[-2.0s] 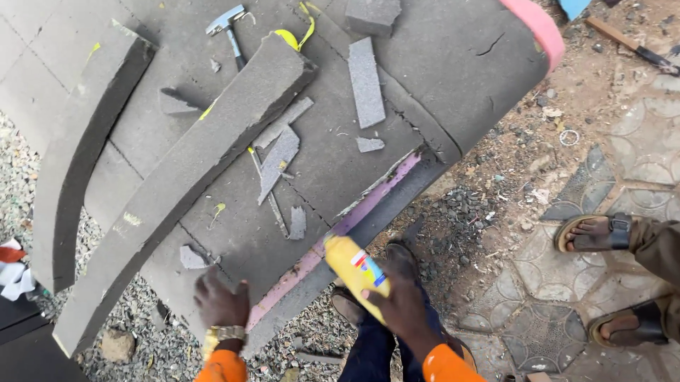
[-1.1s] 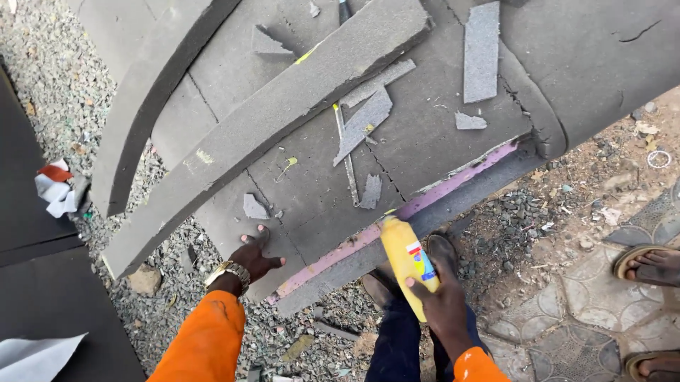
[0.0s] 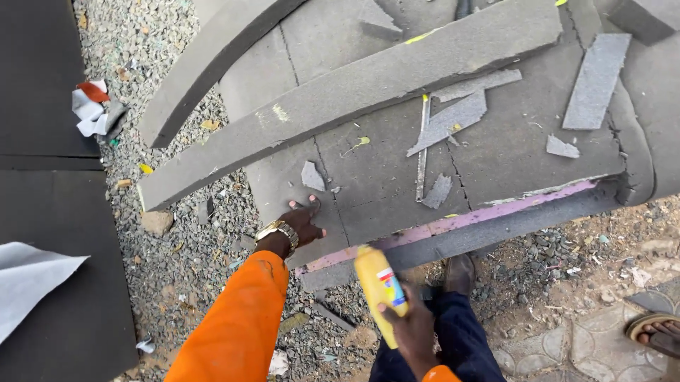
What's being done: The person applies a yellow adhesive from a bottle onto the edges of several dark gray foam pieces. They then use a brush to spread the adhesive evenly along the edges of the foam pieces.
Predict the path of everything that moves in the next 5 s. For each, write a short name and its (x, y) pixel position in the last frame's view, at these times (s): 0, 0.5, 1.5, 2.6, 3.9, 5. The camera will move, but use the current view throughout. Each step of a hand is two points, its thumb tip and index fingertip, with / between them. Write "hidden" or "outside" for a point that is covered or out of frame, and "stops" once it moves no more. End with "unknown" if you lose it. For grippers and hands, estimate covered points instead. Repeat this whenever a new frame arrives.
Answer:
yellow adhesive bottle: (381, 291) (363, 297) (327, 307) (321, 311) (311, 311) (329, 281)
left hand: (324, 231)/(316, 197) (320, 241)/(319, 201) (314, 244)/(324, 211) (282, 276)/(276, 272) (299, 312)/(302, 291) (320, 253)/(316, 248)
right hand: (378, 305)/(395, 288) (359, 313)/(374, 295) (326, 322)/(340, 304) (316, 324)/(333, 305) (302, 326)/(308, 314) (317, 289)/(327, 282)

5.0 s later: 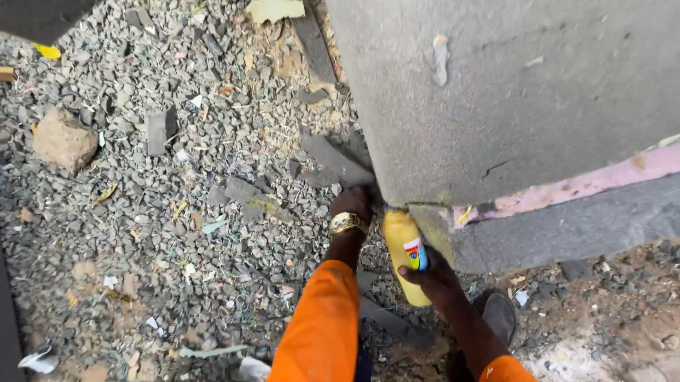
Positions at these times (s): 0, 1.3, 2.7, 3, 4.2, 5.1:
yellow adhesive bottle: (408, 256) (401, 243) (398, 270) (410, 298) (441, 329) (414, 314)
left hand: (370, 211)/(359, 204) (471, 155)/(446, 63) (447, 161)/(452, 47) (445, 159)/(449, 37) (412, 146)/(418, 28) (434, 164)/(426, 23)
right hand: (388, 269)/(398, 257) (388, 255)/(407, 247) (378, 281)/(396, 278) (387, 311)/(406, 299) (426, 361)/(432, 324) (394, 333)/(412, 328)

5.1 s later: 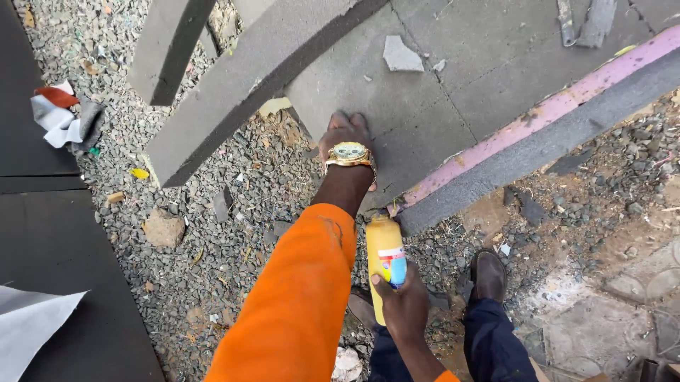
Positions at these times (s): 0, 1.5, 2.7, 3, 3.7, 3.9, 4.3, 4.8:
yellow adhesive bottle: (386, 265) (442, 244) (503, 235) (510, 239) (502, 166) (508, 151) (587, 109) outside
left hand: (375, 190)/(351, 127) (370, 191)/(348, 128) (378, 194)/(358, 132) (379, 164)/(364, 126) unknown
right hand: (374, 274)/(390, 274) (436, 254)/(438, 249) (523, 253)/(520, 210) (500, 259)/(503, 225) (504, 166)/(545, 120) (504, 140)/(539, 109) (600, 93)/(590, 85) outside

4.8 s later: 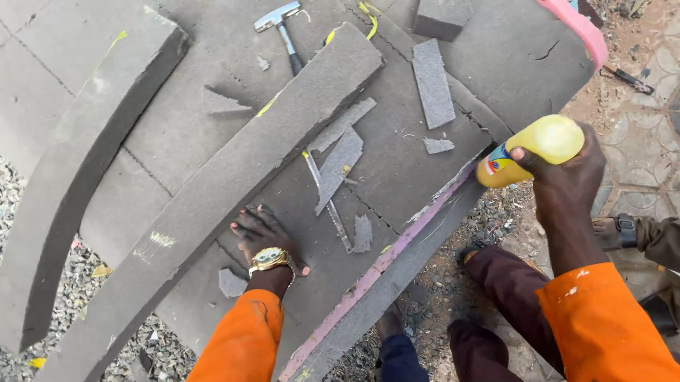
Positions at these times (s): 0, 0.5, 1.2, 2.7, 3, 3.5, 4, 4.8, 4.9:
yellow adhesive bottle: (529, 152) (536, 164) (548, 175) (429, 261) (455, 239) (442, 234) (438, 236) (428, 237) (422, 234)
small gray foam scrap: (232, 283) (232, 283) (232, 283) (232, 283) (232, 283) (217, 276) (221, 276) stops
left hand: (312, 274)/(259, 211) (311, 275)/(258, 213) (314, 261)/(255, 213) (318, 257)/(257, 212) (315, 265)/(258, 211) (273, 294)/(215, 267) (267, 322)/(221, 272) (260, 316)/(230, 274) (263, 316)/(229, 274)
right hand: (512, 152)/(553, 129) (518, 164)/(561, 146) (537, 177)/(582, 169) (453, 247)/(462, 228) (476, 232)/(482, 215) (436, 231)/(461, 206) (426, 242)/(452, 213) (413, 246)/(436, 213) (407, 245)/(429, 212)

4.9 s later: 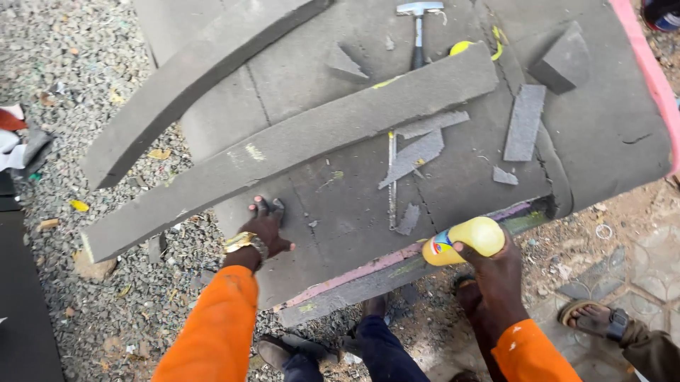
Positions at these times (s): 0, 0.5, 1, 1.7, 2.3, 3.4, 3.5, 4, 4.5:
yellow adhesive bottle: (462, 242) (502, 253) (545, 258) (456, 289) (491, 270) (343, 320) (346, 315) (340, 307) (314, 321)
small gray foam scrap: (275, 207) (275, 210) (275, 209) (277, 208) (279, 208) (266, 233) stops
left hand: (294, 249)/(279, 205) (296, 251)/(278, 203) (295, 253)/(279, 204) (291, 254)/(278, 204) (294, 254)/(282, 202) (284, 281)/(277, 228) stops
right hand: (447, 245)/(474, 228) (500, 253)/(516, 241) (554, 257)/(585, 252) (471, 290)/(494, 282) (486, 273)/(519, 270) (358, 317)/(377, 304) (358, 314)/(384, 299) (345, 310)/(367, 293) (318, 325)/(337, 308)

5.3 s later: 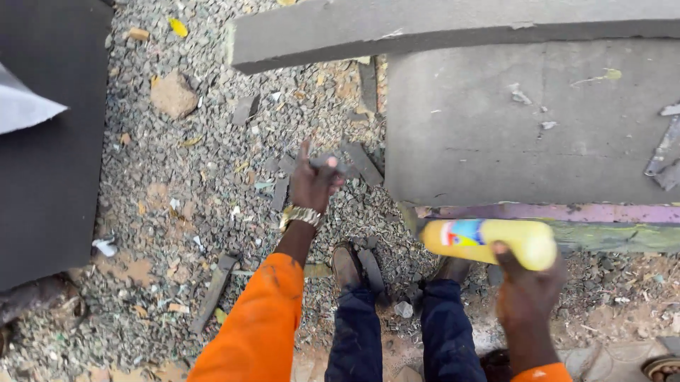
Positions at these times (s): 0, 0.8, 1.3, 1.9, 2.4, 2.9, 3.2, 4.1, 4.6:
yellow adhesive bottle: (488, 241) (362, 209) (354, 208) (357, 208) (359, 213) (363, 210) (356, 218) (391, 227) (459, 223)
small gray foam scrap: (331, 164) (283, 222) (328, 265) hidden hidden hidden hidden hidden hidden
left hand: (334, 160)/(306, 140) (294, 235)/(301, 238) (339, 269)/(320, 265) (330, 235)/(314, 225) (338, 226)/(320, 215) (335, 254)/(321, 241) (351, 246)/(338, 232) (349, 261)/(342, 250) (341, 271)/(339, 252)
right hand: (498, 244)/(526, 227) (358, 220)/(358, 193) (345, 216)/(346, 194) (353, 214)/(348, 200) (356, 220)/(352, 208) (348, 217)/(344, 193) (346, 226)/(346, 201) (390, 239)/(378, 216) (470, 221)/(444, 208)

